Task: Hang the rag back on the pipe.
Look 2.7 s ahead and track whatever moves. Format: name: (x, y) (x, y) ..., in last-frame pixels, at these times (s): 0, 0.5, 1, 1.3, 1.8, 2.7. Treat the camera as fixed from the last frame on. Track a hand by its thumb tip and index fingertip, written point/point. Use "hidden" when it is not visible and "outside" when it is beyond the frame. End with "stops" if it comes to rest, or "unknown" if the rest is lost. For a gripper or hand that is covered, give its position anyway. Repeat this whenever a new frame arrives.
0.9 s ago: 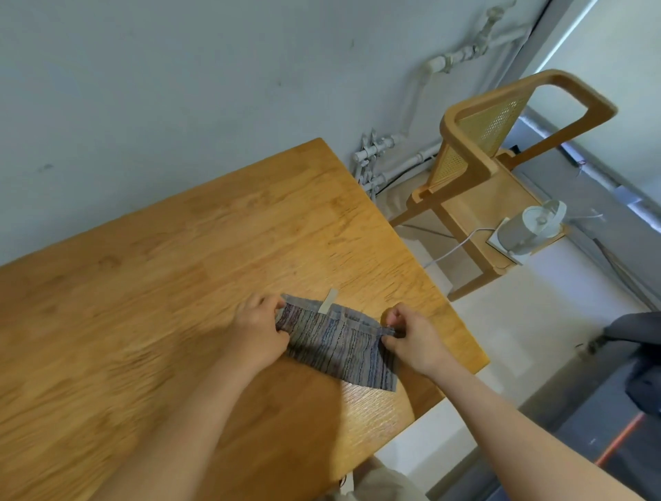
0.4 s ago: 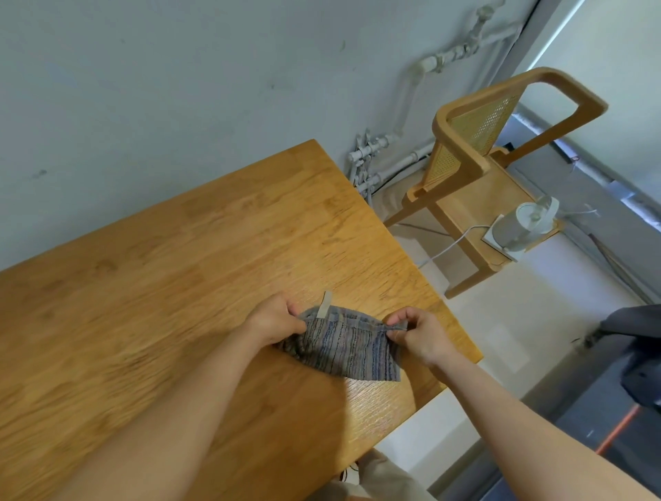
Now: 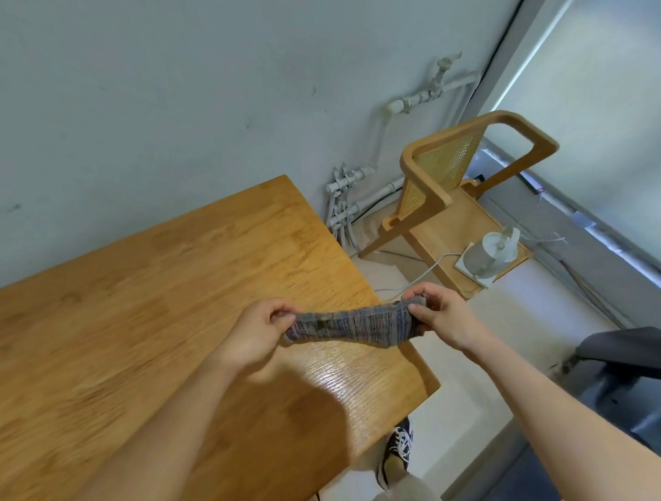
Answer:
striped gray rag: (353, 325) (485, 248) (506, 193) (489, 128) (455, 84) (401, 103)
left hand: (295, 315)/(304, 316) (433, 204)/(457, 201) (456, 197)/(461, 187) (440, 133)/(452, 124) (425, 91)/(427, 78) (374, 111)/(378, 102)
right hand: (408, 306)/(402, 302) (521, 238)/(516, 228) (547, 168)/(543, 159) (526, 103)/(526, 103) (478, 75)/(482, 66) (423, 87)/(420, 91)

